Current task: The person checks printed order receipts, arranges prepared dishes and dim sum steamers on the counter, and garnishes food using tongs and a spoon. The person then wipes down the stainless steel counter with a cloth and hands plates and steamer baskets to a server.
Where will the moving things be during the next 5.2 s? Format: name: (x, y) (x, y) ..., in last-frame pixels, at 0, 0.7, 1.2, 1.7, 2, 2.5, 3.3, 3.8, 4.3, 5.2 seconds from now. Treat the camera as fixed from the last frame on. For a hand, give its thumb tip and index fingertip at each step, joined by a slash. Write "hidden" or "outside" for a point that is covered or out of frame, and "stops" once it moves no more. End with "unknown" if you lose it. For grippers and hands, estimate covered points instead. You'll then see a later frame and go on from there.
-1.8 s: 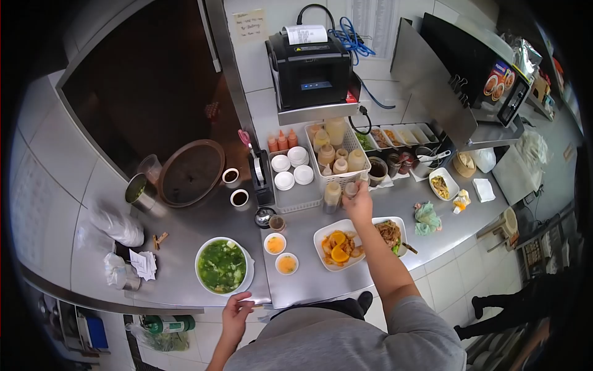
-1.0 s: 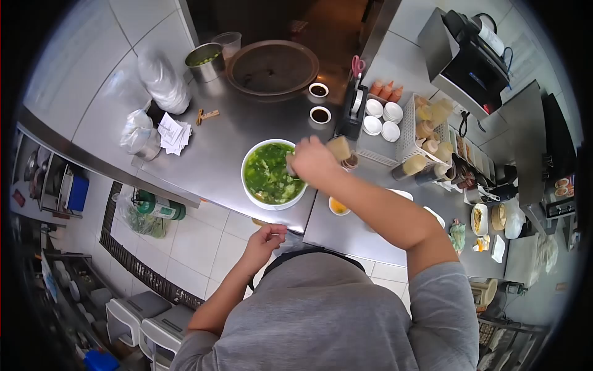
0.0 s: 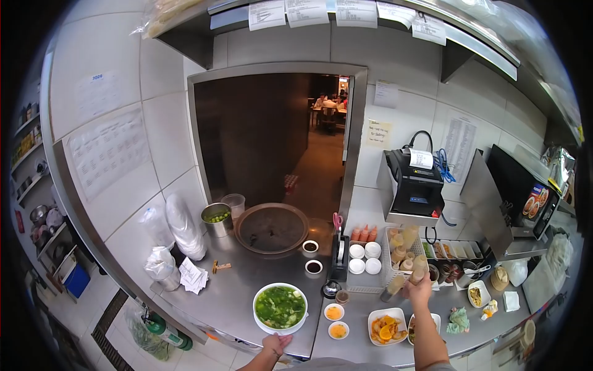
white bowl of green soup on saucer: (280, 307) (272, 282) (268, 272) stops
light wooden clothespin: hidden hidden hidden hidden hidden hidden hidden outside (305, 303) (298, 287)
bunch of wooden clothespins: (221, 266) (221, 266) (221, 266) (221, 266) (221, 266) (221, 266) (221, 266) (221, 266) (221, 266) (355, 295)
left hand: (274, 334)/(281, 333) (265, 307)/(271, 306) (261, 295)/(266, 294) (271, 319)/(275, 319) (289, 363)/(291, 362) outside (335, 369)/(336, 364) outside/(337, 367) (243, 304)/(243, 292) (349, 300)/(348, 296)
right hand: (407, 284)/(420, 272) (409, 285)/(423, 273) (435, 281)/(451, 266) (421, 312)/(428, 299) (417, 330)/(422, 319) outside/(407, 365) outside outside (311, 307)/(314, 308) (372, 351)/(372, 349)

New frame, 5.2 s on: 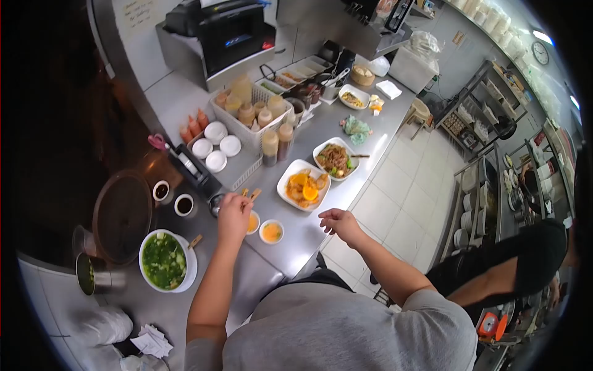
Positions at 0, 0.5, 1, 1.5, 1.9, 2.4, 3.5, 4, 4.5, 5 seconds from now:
printed order receipt: outside outside outside outside outside (455, 172) hidden hidden hidden hidden
bunch of wooden clothespins: (250, 195) (269, 176) stops
left hand: (251, 205)/(246, 203) (273, 152)/(262, 140) outside outside outside (429, 148)/(432, 120) (391, 284)/(389, 286) (398, 282)/(395, 284) (389, 292)/(386, 295) (379, 297)/(373, 296)
right hand: (324, 223)/(320, 220) (364, 118)/(362, 118) (316, 68)/(312, 69) (329, 53)/(324, 54) outside (452, 177)/(449, 172) unknown

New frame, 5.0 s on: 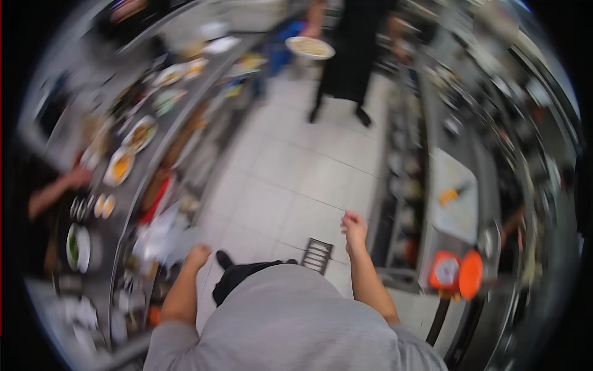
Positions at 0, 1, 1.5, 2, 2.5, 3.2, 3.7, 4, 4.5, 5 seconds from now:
green wiping cloth: (167, 100) (167, 100) (138, 124) (171, 105) (167, 108) stops
round plate of fried rice: (309, 47) (309, 47) (309, 47) (309, 47) (210, 62) (121, 144) (90, 258) (89, 263) (95, 266) (98, 265)
left hand: (209, 251)/(207, 251) (105, 239)/(105, 237) (103, 232)/(104, 232) (88, 206)/(90, 207) (86, 230)/(88, 233) (81, 229)/(88, 227) (87, 280)/(93, 271) (90, 286)/(94, 276) (93, 291)/(100, 286) (76, 277)/(76, 280)
right hand: (345, 218)/(346, 214) (133, 142)/(132, 143) (136, 120)/(132, 118) (163, 101)/(161, 89) (218, 68)/(218, 70) (117, 142)/(117, 140) (107, 212)/(111, 213) (120, 174)/(125, 181) (75, 178)/(75, 177) (88, 162)/(87, 163)

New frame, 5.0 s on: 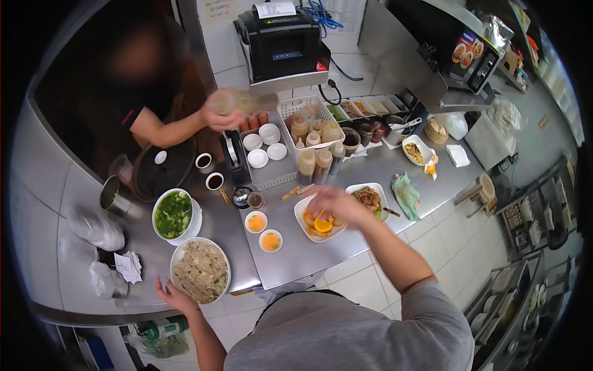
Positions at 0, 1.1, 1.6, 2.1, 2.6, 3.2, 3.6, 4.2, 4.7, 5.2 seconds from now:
white bowl of green soup on saucer: (173, 214) (173, 214) (173, 214) (173, 214) (173, 214) (173, 215) (168, 218) (145, 225) stops
light wooden clothespin: (225, 196) (225, 196) (225, 196) (225, 196) (225, 196) (225, 196) (225, 196) (225, 196) (207, 206) (198, 215)
left hand: (166, 281)/(159, 277) (248, 263)/(242, 259) (243, 264)/(237, 260) (240, 259)/(235, 256) (216, 281)/(210, 278) (165, 239)/(168, 238) (160, 238)/(161, 235) (140, 245)/(144, 244) (141, 246)/(143, 244) (155, 270)/(156, 269)
right hand: (317, 204)/(308, 195) (299, 115)/(300, 105) (297, 115)/(298, 106) (297, 113)/(295, 104) (302, 114)/(300, 104) (220, 262)/(224, 255) (222, 264)/(225, 257) (217, 236)/(223, 226) (207, 214)/(211, 212) (179, 249)/(167, 231)

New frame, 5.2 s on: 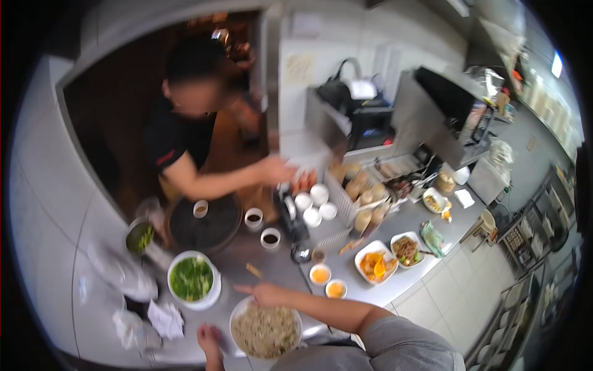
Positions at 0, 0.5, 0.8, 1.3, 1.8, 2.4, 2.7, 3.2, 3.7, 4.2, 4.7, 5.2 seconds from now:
round plate of fried rice: (266, 327) (264, 327) (267, 328) (270, 329) (266, 325) (265, 323) (265, 324) (262, 320) (227, 335) (217, 332) (226, 339) (226, 339)
square dish of beef and broccoli: (406, 249) (406, 249) (406, 249) (406, 249) (406, 249) (409, 252) (412, 262) (402, 287) (290, 322) (272, 318) stops
square dish of chicken with orange slices: (376, 262) (376, 262) (376, 262) (376, 262) (376, 262) (376, 262) (376, 262) (376, 262) (376, 262) (376, 262) (375, 263) (367, 302)
dark wooden clothespin: (426, 253) (426, 253) (426, 253) (426, 253) (426, 253) (427, 264) (427, 269) (427, 281) (318, 313) (301, 319) stops
left hand: (206, 325)/(206, 324) (238, 331)/(229, 323) (236, 345)/(226, 341) (255, 347)/(240, 348) (251, 343)/(235, 344) (252, 341)/(237, 341) (249, 339)/(235, 336) (237, 338)/(232, 331) (202, 350)/(194, 342) (190, 345)/(179, 339) (276, 346)/(273, 337) outside
right hand: (253, 304)/(237, 286) (339, 304)/(332, 296) (373, 305)/(365, 299) (379, 315)/(370, 311) (398, 302)/(392, 300) (416, 264)/(412, 265) (420, 276)/(415, 275) (414, 300)/(409, 303) (305, 333)/(303, 337) (300, 346)/(300, 350) (379, 278)/(374, 279) (390, 307)/(383, 307)

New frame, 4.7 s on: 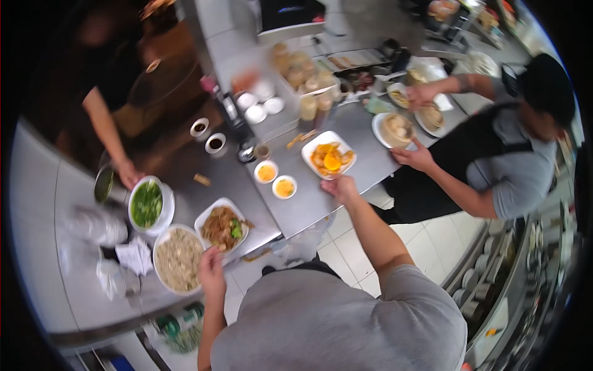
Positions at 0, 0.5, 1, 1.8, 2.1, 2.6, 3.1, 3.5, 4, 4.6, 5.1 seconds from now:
round plate of fried rice: (180, 259) (180, 259) (180, 259) (165, 242) stops
square dish of beef and broccoli: (222, 227) (222, 227) (222, 227) (222, 227) (222, 227) (222, 227) (222, 227) (222, 227) (220, 228) (212, 215) (212, 215)
square dish of chicken with orange slices: (328, 156) (315, 199) (292, 212) (267, 201) (284, 211) (333, 201) (208, 176) (195, 184) stops
light wooden clothespin: (202, 179) (202, 179) (202, 179) (202, 179) (208, 180) (304, 134) (304, 134) (304, 134) (304, 134) hidden hidden
dark wooden clothespin: (248, 224) (248, 224) (248, 224) (248, 224) (248, 224) (248, 224) (248, 224) (248, 224) (214, 178) hidden hidden
left hand: (218, 257)/(214, 247) (192, 296)/(194, 296) (189, 291)/(183, 290) (189, 222)/(191, 216) (205, 181)/(206, 174) (271, 146)/(265, 134) (221, 269)/(220, 262) (204, 273)/(206, 267) (211, 250)/(212, 241) (177, 232)/(168, 225) (326, 181)/(325, 168)
right hand: (334, 174)/(329, 175) (344, 207)/(337, 207) (322, 218)/(315, 217) (301, 209)/(294, 209) (318, 223)/(311, 221) (362, 215)/(354, 214) (232, 177)/(229, 179) (227, 198)/(233, 193) (215, 174)/(220, 173) (308, 216)/(311, 211) (405, 137)/(405, 131)

